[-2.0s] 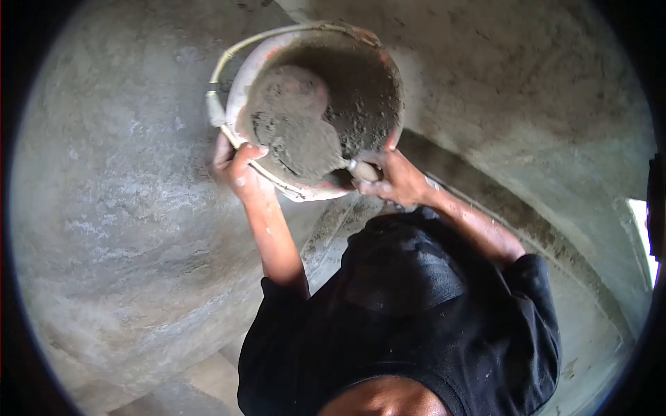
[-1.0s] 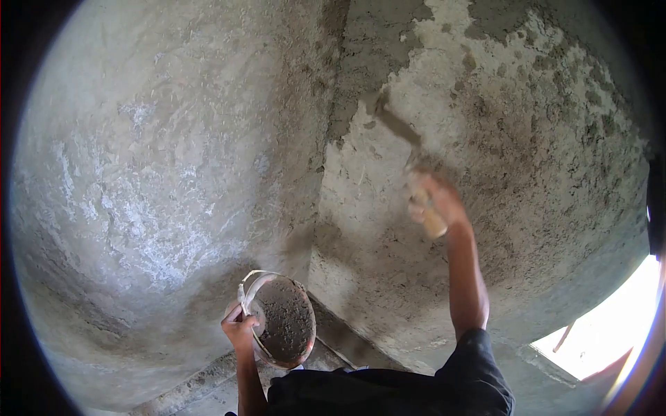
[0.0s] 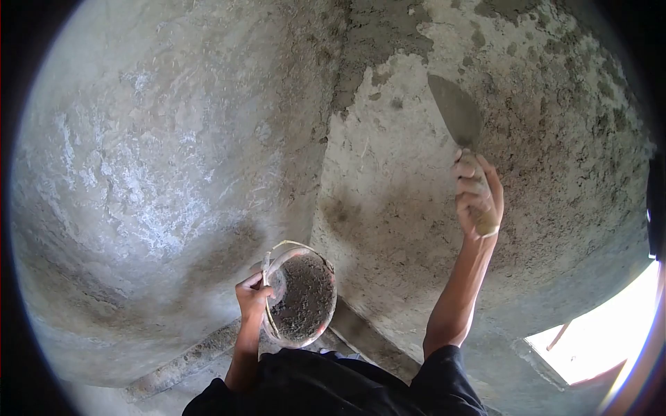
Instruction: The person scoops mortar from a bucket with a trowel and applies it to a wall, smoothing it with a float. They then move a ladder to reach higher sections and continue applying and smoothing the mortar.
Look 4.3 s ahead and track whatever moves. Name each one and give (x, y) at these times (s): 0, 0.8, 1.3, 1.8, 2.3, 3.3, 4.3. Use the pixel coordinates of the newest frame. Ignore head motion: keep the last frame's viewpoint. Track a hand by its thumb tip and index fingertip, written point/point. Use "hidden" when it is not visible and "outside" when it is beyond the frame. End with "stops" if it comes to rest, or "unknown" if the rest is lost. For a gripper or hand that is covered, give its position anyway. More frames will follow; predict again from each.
orange mortar bucket: (298, 294) (290, 290) (259, 294) (278, 303) (299, 325) (298, 333) (268, 318)
wooden-handled trowel: (462, 130) (458, 108) (357, 300) (364, 322) (340, 315) (313, 286) (346, 174)
left hand: (271, 292)/(271, 277) (272, 282)/(270, 265) (251, 295)/(247, 284) (264, 312)/(253, 304) (293, 336)/(281, 334) (292, 346)/(283, 342) (258, 323)/(245, 313)
right hand: (484, 158)/(465, 150) (476, 142)/(454, 136) (361, 321)/(367, 314) (364, 331)/(367, 333) (342, 325)/(349, 321) (316, 293)/(322, 290) (354, 208)/(357, 202)

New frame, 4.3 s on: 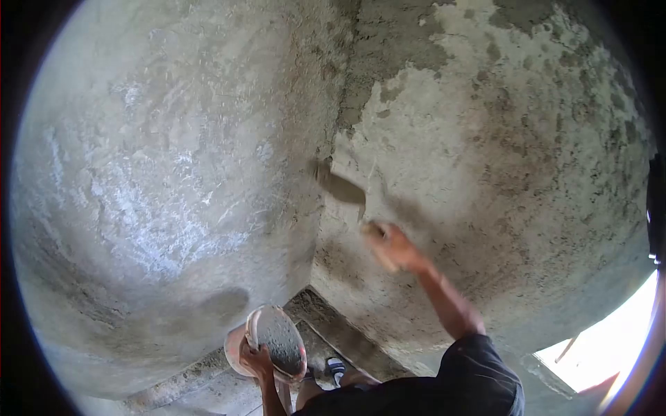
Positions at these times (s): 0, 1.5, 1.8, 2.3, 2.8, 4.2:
orange mortar bucket: (271, 344) (276, 344) (282, 348) (303, 350) (300, 346) (268, 342)
wooden-handled trowel: (354, 198) (378, 247) (354, 325) (342, 331) (316, 304) (381, 174)
left hand: (261, 349)/(247, 338) (273, 347)/(261, 337) (273, 355)/(262, 349) (296, 360)/(286, 359) (297, 354)/(286, 354) (250, 350)/(235, 343)
right hand: (363, 235)/(365, 227) (396, 283)/(388, 280) (355, 345)/(361, 341) (345, 345)/(348, 339) (317, 311)/(324, 307) (394, 223)/(395, 213)

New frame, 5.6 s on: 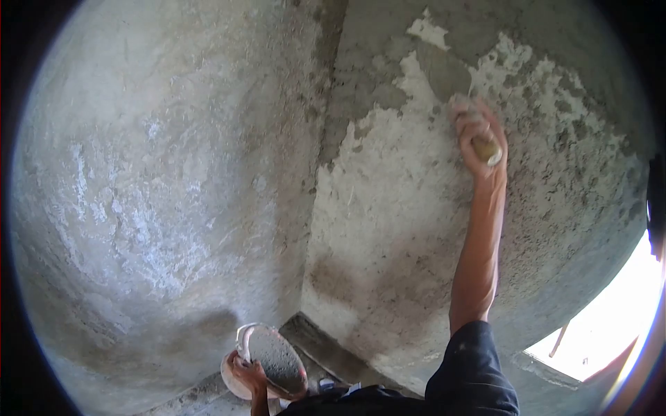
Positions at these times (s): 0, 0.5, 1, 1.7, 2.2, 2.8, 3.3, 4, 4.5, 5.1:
orange mortar bucket: (268, 363) (269, 357) (293, 359) (300, 377) (292, 375) (287, 370) (288, 376) (297, 374) stops
wooden-handled trowel: (454, 88) (390, 249) (347, 349) (332, 358) (309, 332) (300, 360) (293, 333) (302, 329) (301, 332) (297, 334)
left hand: (252, 364)/(243, 358) (259, 362)/(244, 351) (284, 370)/(270, 366) (295, 388)/(284, 384) (290, 383)/(278, 383) (281, 380)/(279, 383) (283, 387)/(282, 390) (292, 384)/(289, 387) (293, 386)/(288, 386) (298, 386)/(294, 388)
right hand: (482, 104)/(467, 103) (396, 288)/(393, 278) (350, 366)/(358, 361) (332, 362)/(332, 368) (309, 334)/(312, 341) (314, 365)/(312, 359) (299, 333)/(301, 338) (309, 330)/(310, 335) stops

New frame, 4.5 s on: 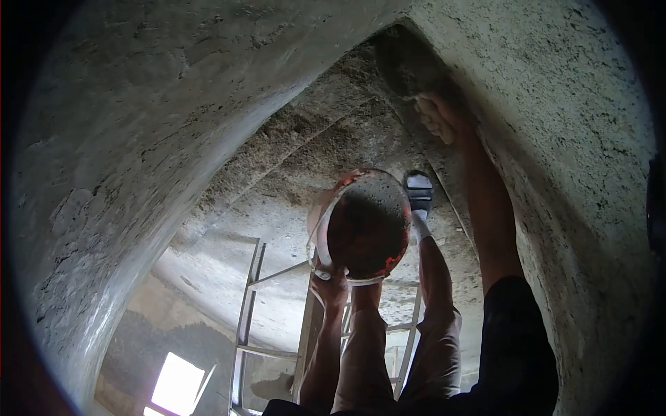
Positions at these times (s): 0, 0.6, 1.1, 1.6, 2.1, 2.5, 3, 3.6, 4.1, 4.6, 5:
orange mortar bucket: (362, 226) (369, 230) (367, 230) (366, 232) (366, 229) (356, 229) (307, 347) hidden hidden hidden hidden
wooden-handled trowel: (401, 86) (389, 89) (411, 126) (424, 90) (415, 69) (416, 90) (406, 332) outside hidden hidden hidden
left hand: (343, 267)/(333, 262) (352, 272)/(344, 271) (348, 270)/(342, 274) (353, 272)/(347, 272) (351, 271)/(346, 275) (334, 275)/(328, 274) (281, 375)/(269, 363) unknown
right hand: (423, 95)/(421, 112) (413, 92)/(415, 109) (427, 124)/(426, 138) (436, 100)/(437, 115) (423, 79)/(425, 92) (429, 125)/(436, 128) (409, 367)/(423, 351) outside unknown

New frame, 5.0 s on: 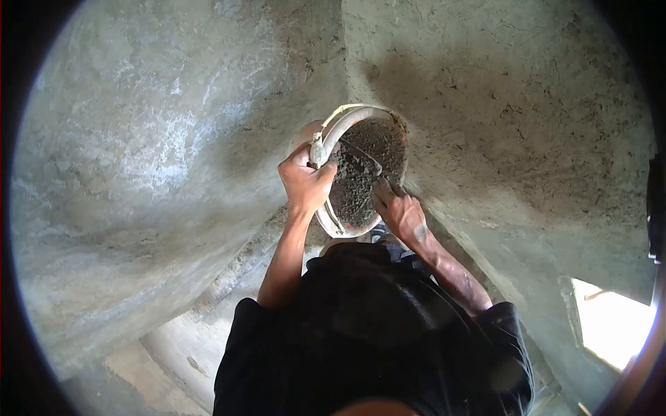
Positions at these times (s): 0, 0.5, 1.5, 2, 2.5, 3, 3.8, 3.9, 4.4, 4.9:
orange mortar bucket: (354, 171) (351, 171) (377, 194) (370, 178) (373, 169) (368, 145) (353, 149) (356, 146) (356, 141) (363, 158)
wooden-handled trowel: (373, 163) (368, 196) (366, 224) (383, 191) (393, 187) (355, 147) (358, 168) (366, 166) (351, 185) (361, 191)
left hand: (329, 161)/(330, 151) (331, 161)/(328, 157) (354, 174)/(351, 168) (331, 159)/(331, 147) (339, 153)/(339, 144) (328, 139)/(325, 108) (293, 129)/(295, 105) (294, 126)/(295, 105) (314, 122)/(313, 107) (317, 135)/(318, 120)
right hand: (377, 200)/(382, 191) (366, 223)/(373, 217) (384, 241)/(378, 232) (392, 227)/(389, 212) (403, 186)/(390, 193) (351, 182)/(359, 169) (386, 206)/(376, 185) (390, 214)/(384, 187) (385, 233)/(377, 202) (403, 220)/(385, 195)

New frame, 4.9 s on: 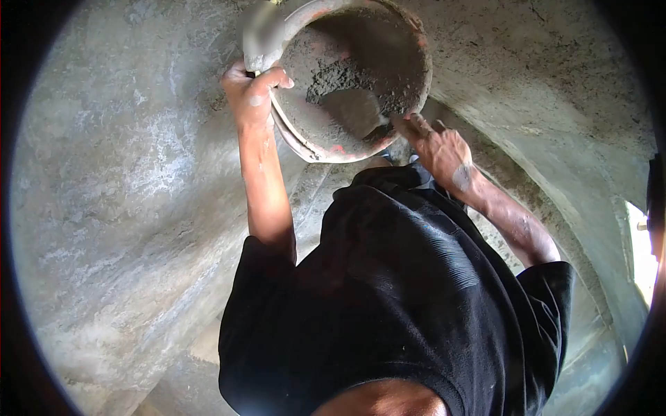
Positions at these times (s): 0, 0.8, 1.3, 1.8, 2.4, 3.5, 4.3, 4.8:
orange mortar bucket: (347, 79) (344, 83) (350, 73) (366, 83) (361, 80) (373, 84) stops
wooden-handled trowel: (367, 115) (400, 72) (381, 114) (368, 124) (392, 95) (366, 117) (401, 97) (411, 95)
left hand: (282, 73)/(278, 58) (293, 68)/(287, 58) (317, 48)/(310, 49) (326, 67)/(321, 58) (322, 67)/(316, 57) (315, 88)/(306, 77) (323, 75)/(317, 69) (310, 79)/(306, 71)
right hand: (425, 138)/(396, 114) (451, 113)/(432, 80) (399, 158)/(402, 146) (408, 124)/(381, 144) (409, 127)/(413, 112) (381, 116)/(366, 133) (418, 136)/(415, 112) (431, 134)/(438, 119)

